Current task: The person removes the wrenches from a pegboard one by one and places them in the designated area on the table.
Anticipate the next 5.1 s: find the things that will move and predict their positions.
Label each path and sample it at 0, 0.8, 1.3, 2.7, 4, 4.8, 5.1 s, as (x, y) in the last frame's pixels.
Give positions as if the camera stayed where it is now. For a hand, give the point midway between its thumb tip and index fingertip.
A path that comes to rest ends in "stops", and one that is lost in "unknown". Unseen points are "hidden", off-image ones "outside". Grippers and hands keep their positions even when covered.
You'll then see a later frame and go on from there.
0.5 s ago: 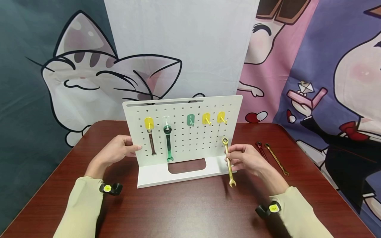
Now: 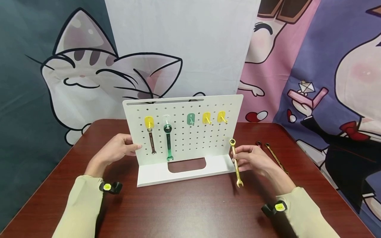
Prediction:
gold wrench: (236, 163) (246, 161) (252, 160) (257, 159) stops
right hand: (233, 156) (242, 155) (248, 155) (255, 154) (256, 154) stops

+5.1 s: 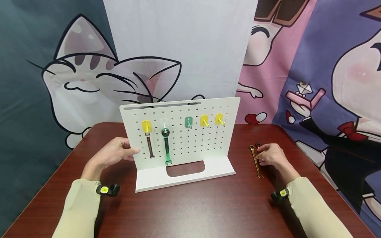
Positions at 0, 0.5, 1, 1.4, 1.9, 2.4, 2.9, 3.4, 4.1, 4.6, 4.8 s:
green wrench: (167, 147) (167, 147) (167, 147) (167, 147) (167, 147) (167, 147) (167, 147) (166, 148) (168, 155) (169, 159) (169, 161)
right hand: (258, 155) (253, 150) (237, 152) (222, 156) (199, 153) (180, 152) (171, 149) (167, 150) (165, 157) (165, 160) (165, 161)

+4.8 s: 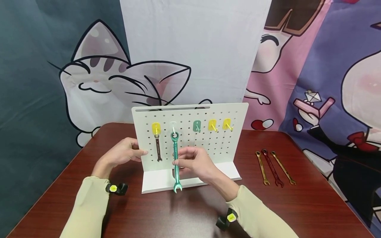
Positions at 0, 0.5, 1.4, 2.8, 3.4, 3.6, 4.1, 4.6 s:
green wrench: (176, 163) (177, 163) (194, 164) (222, 169) (229, 168) (230, 168) (239, 167) (249, 168)
right hand: (173, 162) (173, 161) (191, 163) (220, 166) (227, 165) (229, 164) (236, 163) (246, 163)

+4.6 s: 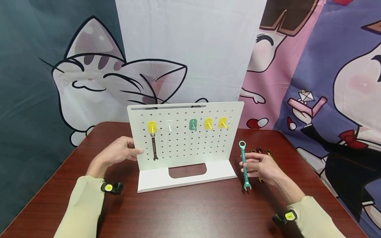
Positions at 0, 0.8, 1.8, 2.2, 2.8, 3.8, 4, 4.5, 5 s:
right hand: (242, 161) (249, 160) (250, 161) (250, 161) (249, 162) (248, 155) (238, 151) (197, 155) (163, 153)

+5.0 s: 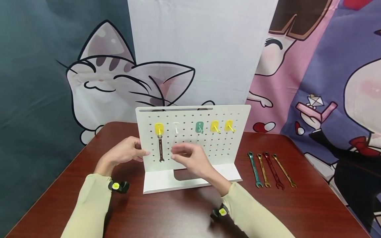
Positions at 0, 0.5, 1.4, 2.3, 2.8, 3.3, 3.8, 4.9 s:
small silver wrench: (161, 149) (160, 148) (159, 156) (159, 156) (161, 155) (166, 157) (170, 161) (203, 165)
right hand: (171, 153) (157, 151) (155, 155) (154, 154) (155, 151) (161, 153) (166, 157) (200, 162)

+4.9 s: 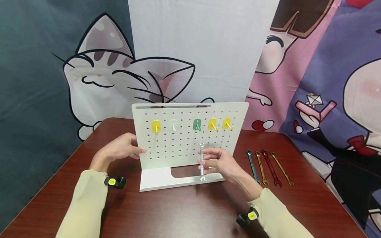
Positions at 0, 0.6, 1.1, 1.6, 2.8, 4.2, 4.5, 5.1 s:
small silver wrench: (202, 162) (218, 163) (225, 165) (230, 166) (245, 166) stops
right hand: (199, 159) (216, 160) (223, 162) (228, 162) (243, 163) (245, 162) (244, 163) (249, 160)

